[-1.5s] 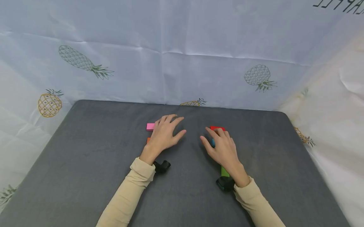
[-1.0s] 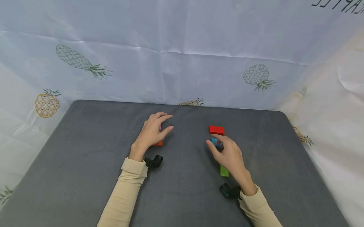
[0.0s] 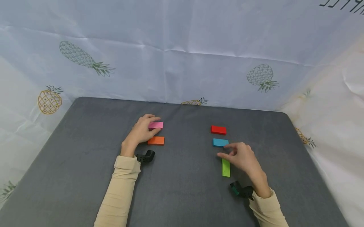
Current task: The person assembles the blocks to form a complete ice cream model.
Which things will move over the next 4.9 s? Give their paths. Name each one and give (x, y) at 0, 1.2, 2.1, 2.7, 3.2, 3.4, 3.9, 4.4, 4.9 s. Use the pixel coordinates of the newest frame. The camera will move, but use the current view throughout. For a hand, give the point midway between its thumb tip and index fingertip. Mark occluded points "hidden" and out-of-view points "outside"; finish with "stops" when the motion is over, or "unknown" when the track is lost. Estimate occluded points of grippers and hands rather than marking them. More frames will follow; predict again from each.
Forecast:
pink block: (156, 125) (156, 125) (156, 125) (156, 125) (161, 125) (168, 127) (182, 132) (189, 137) (192, 141)
green block: (226, 167) (224, 163) (215, 158) (213, 158) (208, 156) (205, 156) (203, 157) (200, 159) (197, 161)
left hand: (158, 125) (156, 127) (155, 126) (155, 126) (162, 127) (169, 128) (182, 134) (190, 138) (194, 144)
right hand: (222, 153) (223, 160) (211, 156) (211, 155) (205, 154) (203, 153) (200, 154) (198, 156) (195, 158)

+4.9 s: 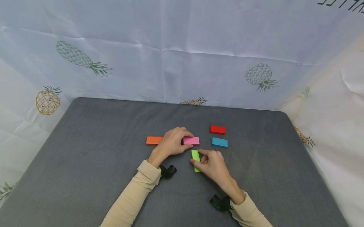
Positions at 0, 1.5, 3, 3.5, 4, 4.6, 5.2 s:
green block: (196, 161) (189, 159) stops
left hand: (193, 144) (187, 147) (186, 147) (186, 145) (169, 135) (155, 140) (153, 144)
right hand: (194, 158) (188, 162) (194, 148) stops

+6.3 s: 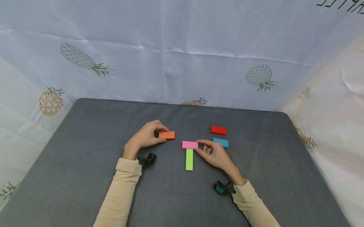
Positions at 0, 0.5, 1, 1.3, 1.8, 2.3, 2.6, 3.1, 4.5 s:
orange block: (167, 135) (172, 134) (174, 135) (175, 137) (177, 137) (180, 138) (180, 138) (181, 137) (187, 139)
left hand: (166, 138) (172, 136) (174, 137) (175, 138) (178, 140) (180, 140) (181, 140) (176, 139) (183, 140)

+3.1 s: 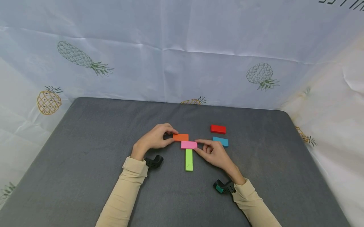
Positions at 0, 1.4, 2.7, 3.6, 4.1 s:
orange block: (181, 137) (187, 139) stops
right hand: (195, 148) (195, 149) (195, 150) (209, 143) (222, 140)

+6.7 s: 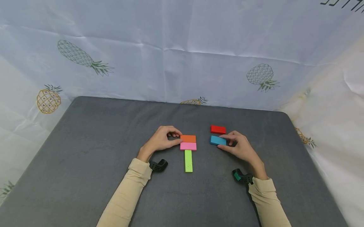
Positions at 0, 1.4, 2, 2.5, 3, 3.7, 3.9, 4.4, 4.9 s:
blue block: (218, 141) (201, 128) (201, 131) (200, 132) (197, 132) (194, 132) (195, 132) (193, 132) (191, 132)
right hand: (221, 144) (203, 130) (203, 133) (201, 134) (199, 134) (198, 133) (199, 132) (199, 133) (197, 134)

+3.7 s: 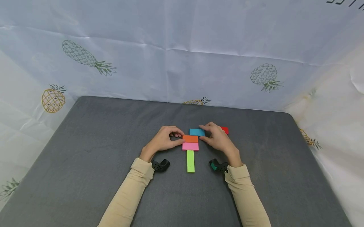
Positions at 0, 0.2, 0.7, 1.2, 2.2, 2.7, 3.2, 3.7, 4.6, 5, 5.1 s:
left hand: (184, 140) (184, 140) (184, 140) (184, 140) (183, 140) (183, 140) (183, 140) (183, 133) stops
right hand: (200, 133) (202, 132) (201, 133) (199, 134) (199, 133) (198, 133) (197, 133) (197, 133) (199, 132) (208, 129) (210, 128)

